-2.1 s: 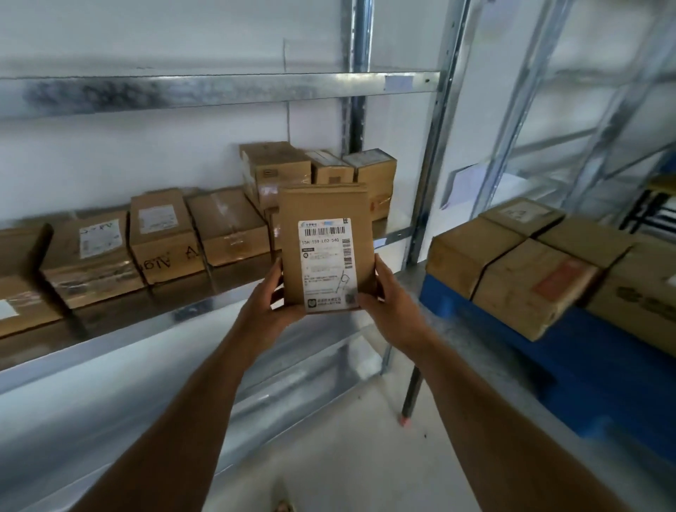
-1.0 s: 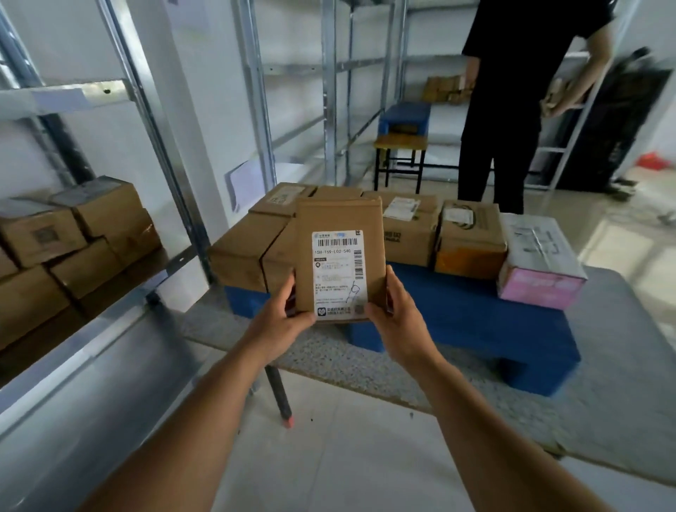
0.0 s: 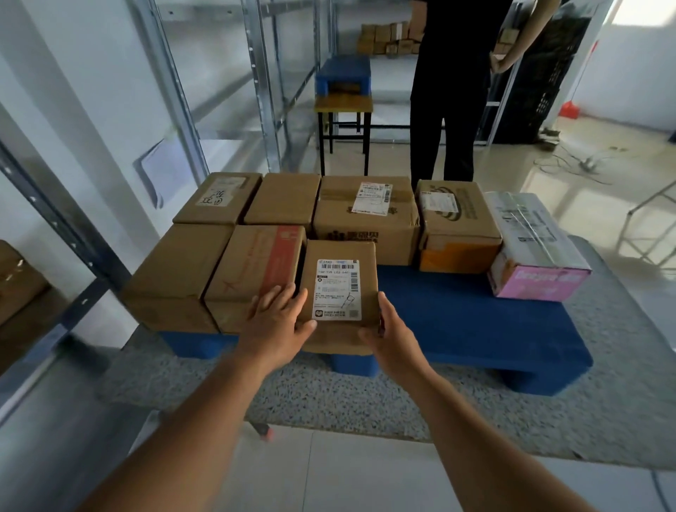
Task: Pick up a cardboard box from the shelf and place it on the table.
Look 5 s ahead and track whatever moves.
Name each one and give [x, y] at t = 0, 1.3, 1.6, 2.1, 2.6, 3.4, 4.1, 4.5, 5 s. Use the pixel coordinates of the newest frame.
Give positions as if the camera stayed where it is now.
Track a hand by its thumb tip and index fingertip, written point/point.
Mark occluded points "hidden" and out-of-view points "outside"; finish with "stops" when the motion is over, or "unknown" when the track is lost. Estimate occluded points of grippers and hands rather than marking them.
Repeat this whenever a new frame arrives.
left hand: [314, 316]/[303, 280] [267, 379]/[241, 336] [188, 454]/[148, 412] outside outside outside outside outside outside
right hand: [361, 327]/[379, 287] [326, 351]/[324, 340] [250, 406]/[242, 372] outside outside outside outside outside [97, 511]/[66, 417]

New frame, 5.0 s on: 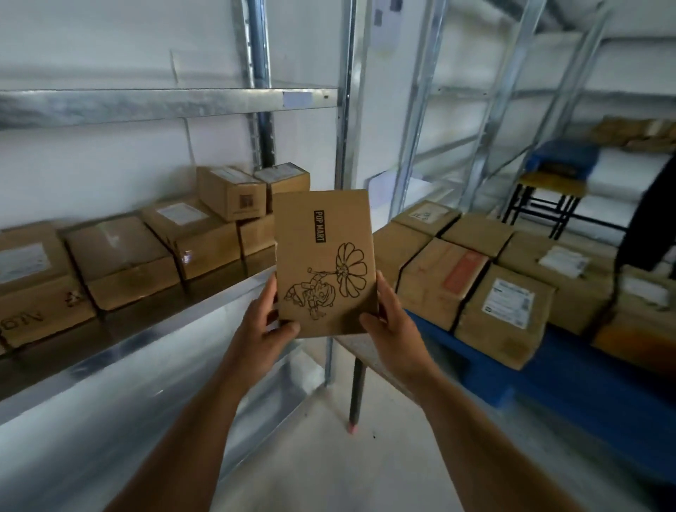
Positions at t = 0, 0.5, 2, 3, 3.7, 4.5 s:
Pop Mart box with flower drawing: [325, 263] [539, 308] [584, 345] [576, 348] stops
left hand: [300, 318]/[283, 265] [507, 367]/[494, 302] [545, 346]/[543, 316] [548, 357]/[537, 320] [402, 364]/[368, 332] [228, 263]/[201, 247]
right hand: [365, 316]/[374, 267] [591, 394]/[622, 339] [620, 396]/[630, 365] [637, 375]/[636, 344] [424, 352]/[423, 328] [261, 249]/[269, 246]

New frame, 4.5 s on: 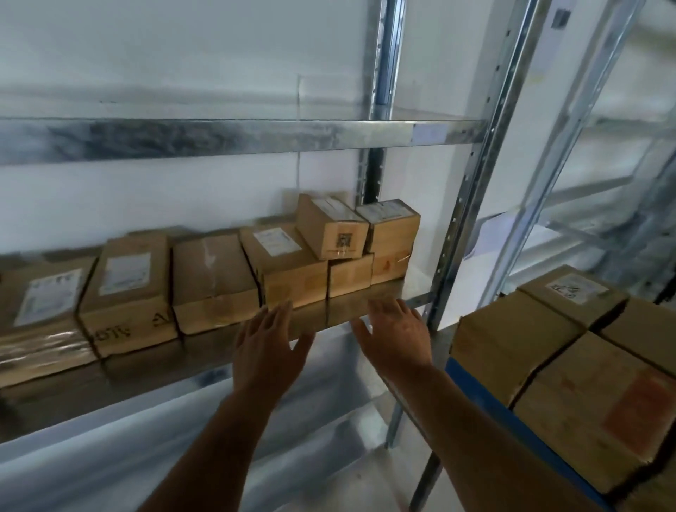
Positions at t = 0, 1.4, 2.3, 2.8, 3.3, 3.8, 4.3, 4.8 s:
narrow box with taped white label and QR code: [332, 226] [337, 207] [412, 293] outside outside outside outside outside
left hand: [310, 325]/[285, 296] [331, 231]/[323, 201] [397, 347]/[380, 286] outside/[647, 442] outside outside outside outside
right hand: [352, 316]/[361, 310] [358, 227]/[353, 209] [432, 347]/[441, 304] outside unknown

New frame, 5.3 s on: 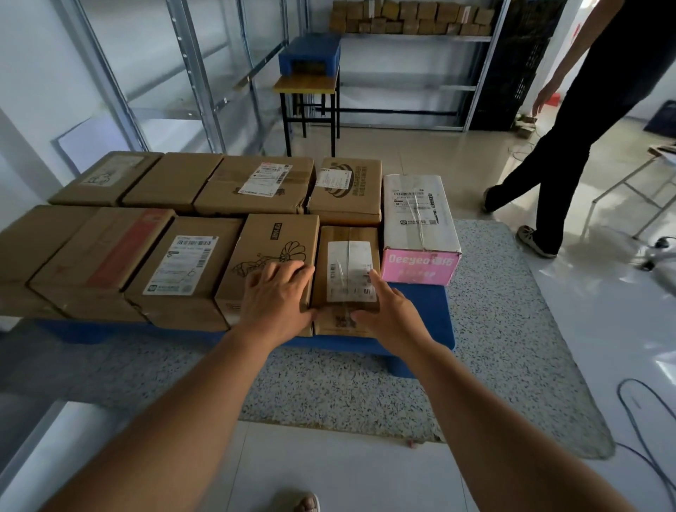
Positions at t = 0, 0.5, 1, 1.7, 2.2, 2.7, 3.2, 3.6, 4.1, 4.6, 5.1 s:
small box with blue-marked white label: outside outside outside outside outside outside outside outside outside outside [25, 323]
left hand: [321, 307]/[310, 256] [316, 313]/[300, 258] [230, 393]/[181, 345] outside outside outside outside outside outside outside outside
right hand: [353, 308]/[372, 264] [356, 315]/[371, 264] [263, 367]/[264, 340] outside outside outside outside outside outside outside [101, 308]/[107, 302]

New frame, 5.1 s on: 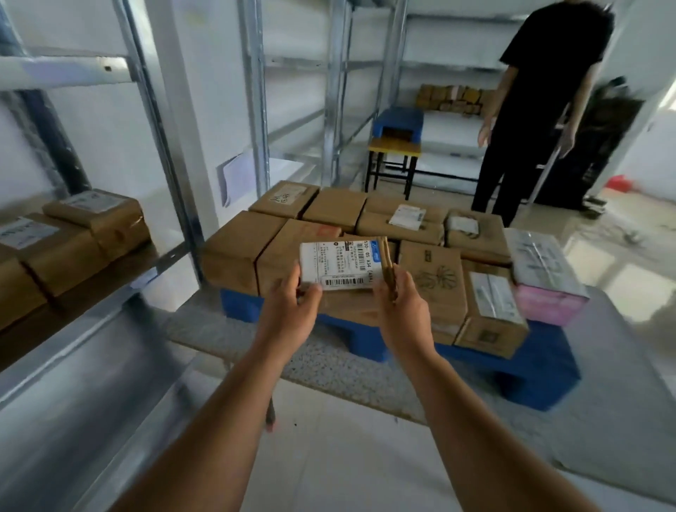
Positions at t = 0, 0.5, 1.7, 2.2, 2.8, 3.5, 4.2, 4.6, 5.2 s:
small box with blue-marked white label: [344, 274] [595, 303] [580, 333] [604, 336] [604, 336] hidden hidden hidden hidden
left hand: [318, 276]/[308, 252] [554, 298]/[529, 270] [531, 323]/[527, 316] [539, 318]/[529, 290] [435, 354]/[404, 314] [111, 510]/[28, 476] unknown
right hand: [380, 275]/[377, 273] [620, 312]/[613, 304] [593, 341]/[584, 340] [585, 320]/[586, 306] [450, 350]/[445, 320] [124, 491]/[141, 425] unknown

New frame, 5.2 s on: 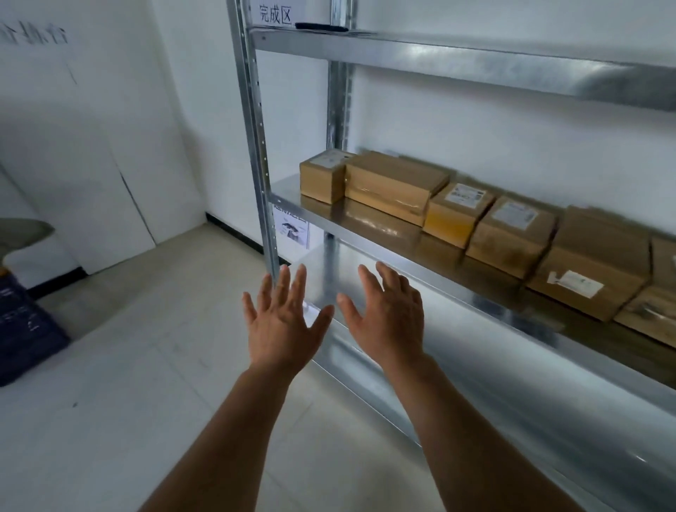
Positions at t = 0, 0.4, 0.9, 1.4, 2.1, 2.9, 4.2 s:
small box with white label and pink corner sticker: [326, 175] [326, 175] [326, 175] [328, 167] [322, 163] [409, 222] outside
left hand: [329, 301]/[298, 259] [289, 243]/[270, 215] [306, 175]/[296, 157] [313, 156]/[312, 152] [296, 173]/[304, 158] [366, 244]/[382, 209] outside
right hand: [339, 294]/[363, 266] [301, 237]/[320, 224] [322, 173]/[335, 173] [334, 162]/[337, 178] [317, 178]/[335, 167] [390, 254]/[415, 228] outside

